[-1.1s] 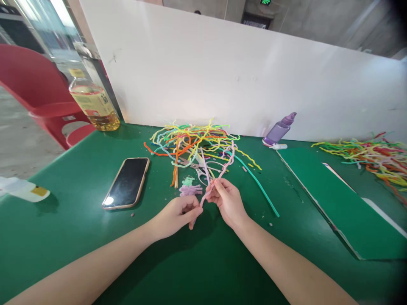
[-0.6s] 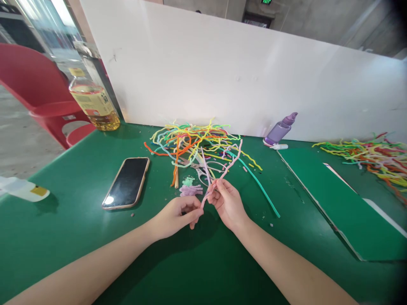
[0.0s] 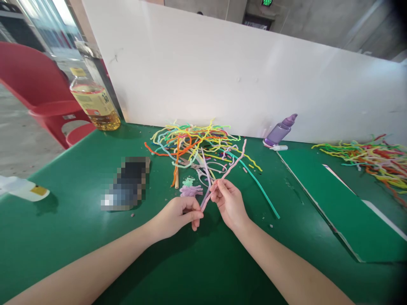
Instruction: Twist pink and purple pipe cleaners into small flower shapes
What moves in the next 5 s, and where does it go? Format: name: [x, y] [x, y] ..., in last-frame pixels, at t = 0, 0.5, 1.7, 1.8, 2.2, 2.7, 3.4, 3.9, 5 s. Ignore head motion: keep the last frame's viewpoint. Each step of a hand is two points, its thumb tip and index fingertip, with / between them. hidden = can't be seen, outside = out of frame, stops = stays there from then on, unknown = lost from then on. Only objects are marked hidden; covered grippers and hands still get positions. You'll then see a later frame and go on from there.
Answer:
pink pipe cleaner: [223, 176] [222, 177] [217, 183] [217, 183] [211, 200] [201, 195] [197, 194] [196, 196] [196, 216]
left hand: [203, 213]/[198, 218] [198, 208]/[198, 211] [183, 182]/[180, 188] [181, 182]/[180, 187] [183, 183]/[181, 188] [183, 182]/[182, 185] [180, 181]/[183, 181] [179, 180]/[181, 182] [185, 184]/[184, 188]
right hand: [220, 180]/[216, 185] [221, 179]/[217, 182] [225, 177]/[221, 175] [224, 178]/[223, 176] [218, 180]/[212, 174] [204, 196]/[195, 201] [203, 200]/[195, 204] [201, 202]/[198, 211] [200, 205]/[190, 199]

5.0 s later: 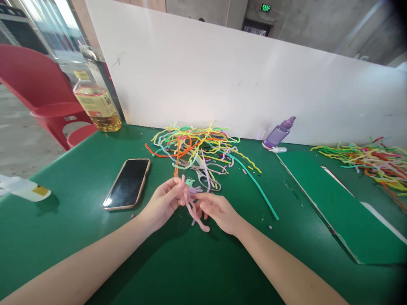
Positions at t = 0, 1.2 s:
pink pipe cleaner: [196, 216] [196, 200]
right hand: [200, 205]/[190, 199] [199, 203]/[193, 211]

